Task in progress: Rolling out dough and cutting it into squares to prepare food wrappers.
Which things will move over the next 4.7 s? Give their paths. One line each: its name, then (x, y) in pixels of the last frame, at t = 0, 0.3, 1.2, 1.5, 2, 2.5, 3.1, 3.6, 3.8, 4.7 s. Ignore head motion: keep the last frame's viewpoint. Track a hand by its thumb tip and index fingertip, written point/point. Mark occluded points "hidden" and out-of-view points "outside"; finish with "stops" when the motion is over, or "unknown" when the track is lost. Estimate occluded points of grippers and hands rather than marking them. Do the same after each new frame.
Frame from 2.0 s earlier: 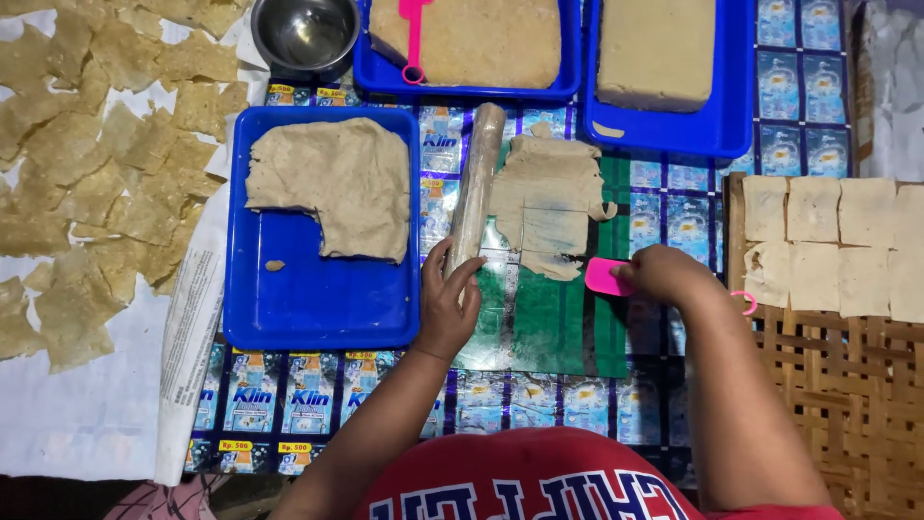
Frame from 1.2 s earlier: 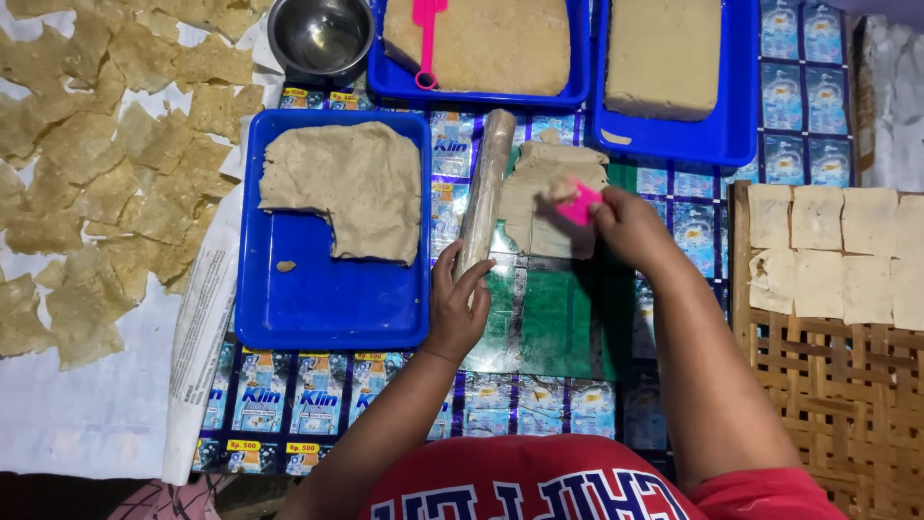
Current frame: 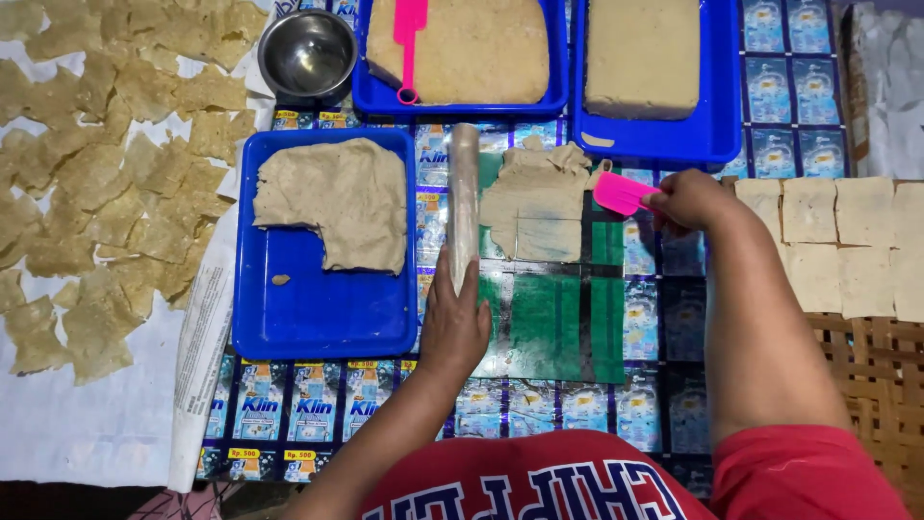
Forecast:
pink plastic spatula: (653, 201) (640, 259) (616, 285) (608, 285) (595, 277) (610, 271) (627, 277) (669, 268) stops
cut dough square: (549, 240) (549, 240) (549, 240) (549, 240) (565, 244) (562, 246) (558, 246) (653, 311) (717, 349) outside
left hand: (484, 302)/(476, 260) (494, 299)/(468, 255) (556, 249)/(564, 239) (562, 236)/(571, 232) (558, 219)/(565, 234) (560, 237)/(557, 232) (575, 239)/(582, 230) (647, 293)/(653, 279) (713, 333)/(720, 314) outside
right hand: (650, 211)/(657, 218) (639, 254)/(639, 251) (622, 279)/(622, 285) (606, 277)/(609, 289) (595, 283)/(603, 279) (602, 291)/(616, 282) (604, 277)/(596, 275) (747, 332)/(702, 322) (812, 378)/(768, 359) outside

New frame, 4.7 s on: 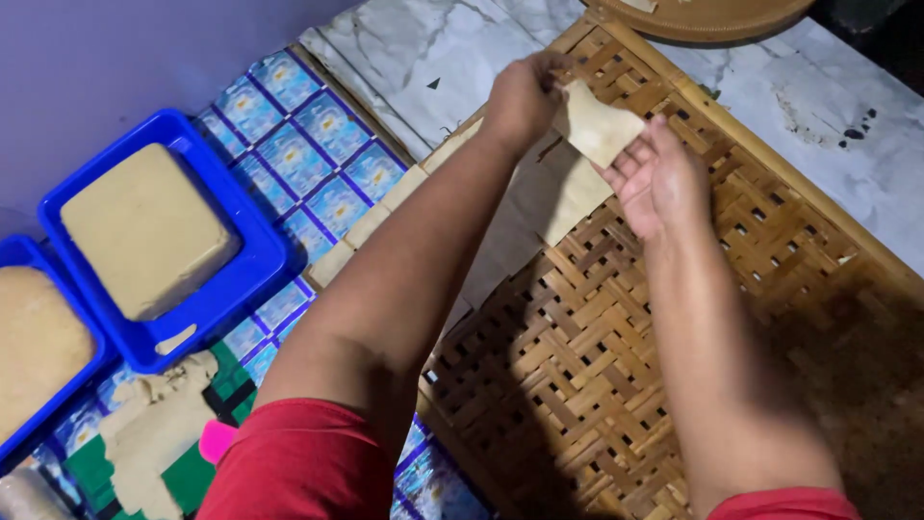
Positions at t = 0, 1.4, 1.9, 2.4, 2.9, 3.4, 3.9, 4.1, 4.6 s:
pink plastic spatula: (222, 445) (222, 445) (222, 445) (222, 445) (288, 435) (225, 478) (214, 465) (201, 474) (302, 358)
flattened dough sheet: (156, 430) (156, 430) (156, 430) (156, 430) (156, 430) (197, 393) (195, 375) (207, 374) (207, 374)
cut dough square: (599, 126) (584, 91) (573, 77) (573, 77) hidden hidden hidden hidden hidden
left hand: (556, 96)/(566, 65) (548, 62)/(540, 62) (509, 90)/(494, 33) (349, 476)/(343, 441) outside outside outside outside outside
right hand: (664, 119)/(629, 122) (637, 102)/(627, 100) (650, 147)/(637, 141) (430, 382)/(411, 373) (331, 446)/(304, 413) (243, 464)/(239, 460) (243, 470)/(233, 444) (227, 480)/(204, 457) (307, 364)/(313, 357)

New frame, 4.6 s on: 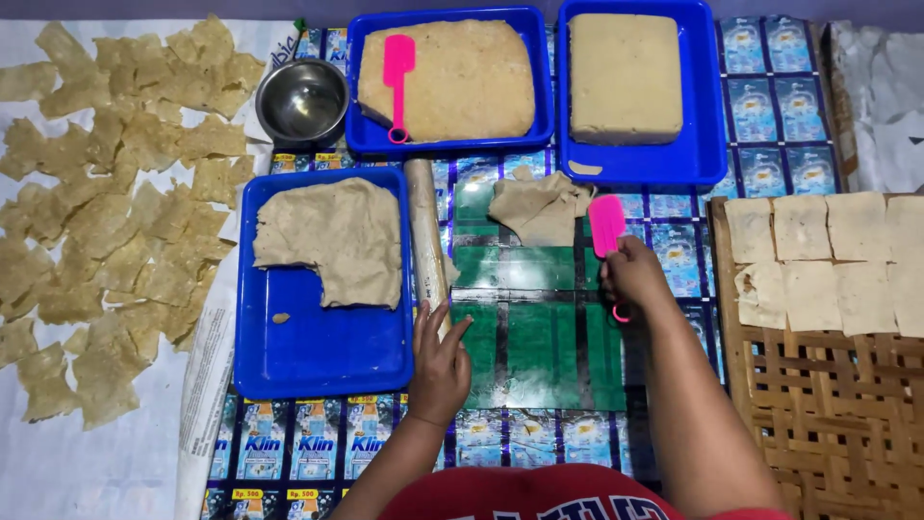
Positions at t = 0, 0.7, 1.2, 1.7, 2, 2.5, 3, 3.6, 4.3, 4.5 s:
plastic-wrapped rolling pin: (427, 248) (427, 248) (427, 248) (427, 248) (427, 248) (432, 236) (495, 260) (524, 213) (528, 231) (528, 239)
pink plastic spatula: (612, 254) (586, 226) (584, 223) (568, 189) (549, 217) (660, 287) (655, 273) stops
flattened dough sheet: (540, 207) (528, 208) (526, 210) (521, 216) (513, 217) (533, 211) (533, 211) (533, 211) (533, 223) (532, 227)
left hand: (458, 343)/(472, 319) (480, 409)/(476, 367) (475, 388)/(497, 371) (472, 397)/(495, 378) (466, 400)/(485, 378) (459, 277)/(416, 240) (454, 324)/(447, 270) (499, 190)/(480, 196) (487, 191)/(475, 211) (487, 201)/(475, 217)
right hand: (601, 259)/(601, 257) (595, 246)/(586, 220) (596, 241)/(578, 218) (584, 205)/(566, 188) (561, 230)/(537, 211) (660, 317)/(658, 282) (608, 278)/(623, 221) (554, 213)/(584, 203) (565, 207)/(580, 220) (566, 212)/(579, 224)

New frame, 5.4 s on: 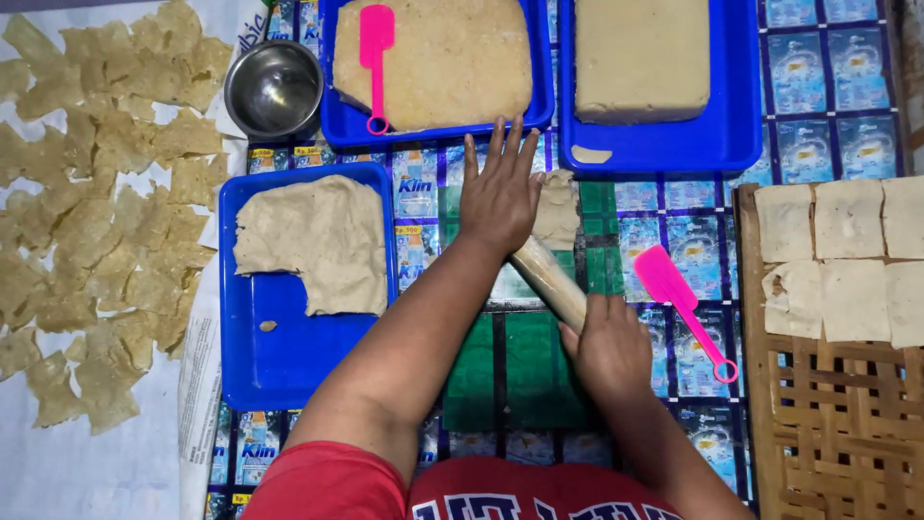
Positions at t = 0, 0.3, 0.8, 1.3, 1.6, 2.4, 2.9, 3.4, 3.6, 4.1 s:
plastic-wrapped rolling pin: (543, 274) (538, 228) (516, 217) (522, 228) (526, 230) (527, 253) (527, 269) (528, 279) (525, 286) (532, 320)
flattened dough sheet: (549, 211) (549, 211) (515, 200) (519, 206) (523, 207) (519, 223) (520, 228) (520, 225) (524, 234) (524, 234)
left hand: (541, 174)/(535, 133) (474, 171)/(475, 128) (467, 159)/(439, 114) (465, 189)/(456, 141) (469, 193)/(460, 148) (472, 195)/(442, 148) (472, 220)/(453, 175) (476, 250)/(466, 206) (480, 246)/(465, 201) (528, 243)/(533, 198)
right hand: (562, 331)/(593, 309) (602, 259)/(599, 216) (556, 159)/(567, 109) (574, 195)/(571, 141) (578, 202)/(573, 149) (557, 179)/(577, 126) (566, 211)/(580, 162) (566, 244)/(568, 201) (573, 293)/(558, 256) (537, 364)/(565, 319)

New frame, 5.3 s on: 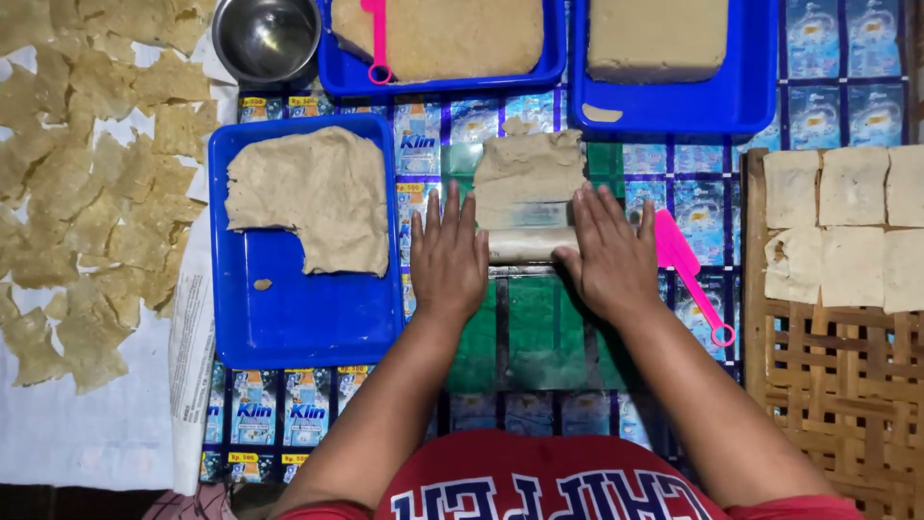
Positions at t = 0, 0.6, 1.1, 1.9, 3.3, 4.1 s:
plastic-wrapped rolling pin: (527, 246) (517, 229) (520, 256) (523, 176) (519, 235) (519, 197)
left hand: (484, 233)/(472, 196) (474, 201)/(455, 159) (488, 267)/(464, 220) (491, 204)/(481, 161) (481, 225)/(465, 183) (470, 152)/(449, 105)
right hand: (556, 247)/(577, 196) (548, 211)/(570, 158) (546, 275)/(576, 212) (565, 200)/(561, 157) (549, 217)/(565, 167) (547, 133)/(568, 82)

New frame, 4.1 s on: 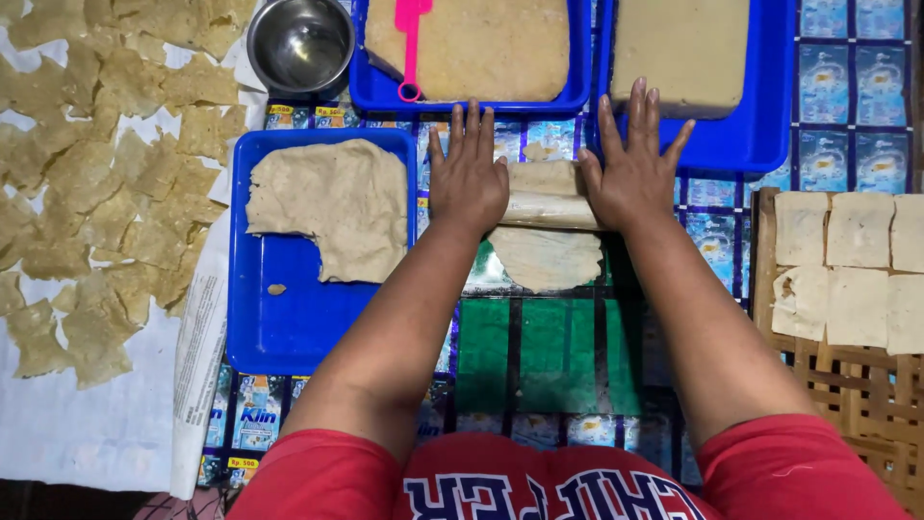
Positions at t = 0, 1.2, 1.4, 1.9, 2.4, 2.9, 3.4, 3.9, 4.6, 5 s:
plastic-wrapped rolling pin: (547, 211) (540, 238) (542, 226) (549, 285) (551, 316) (568, 301) (622, 335) (650, 262) (553, 266) (545, 287)
left hand: (499, 161)/(482, 110) (512, 222)/(494, 174) (525, 218)/(505, 158) (562, 222)/(572, 204) (551, 244)/(557, 199) (580, 256)/(568, 207) (655, 265)/(659, 220) (644, 216)/(612, 203) (501, 249)/(492, 207) (499, 294)/(495, 249)
right hand: (583, 149)/(609, 97) (577, 208)/(594, 158) (582, 188)/(602, 140) (554, 352)/(592, 301) (544, 358)/(578, 311) (563, 382)/(582, 334) (616, 387)/(647, 342) (684, 335)/(699, 279) (601, 244)/(610, 197) (580, 302)/(605, 258)

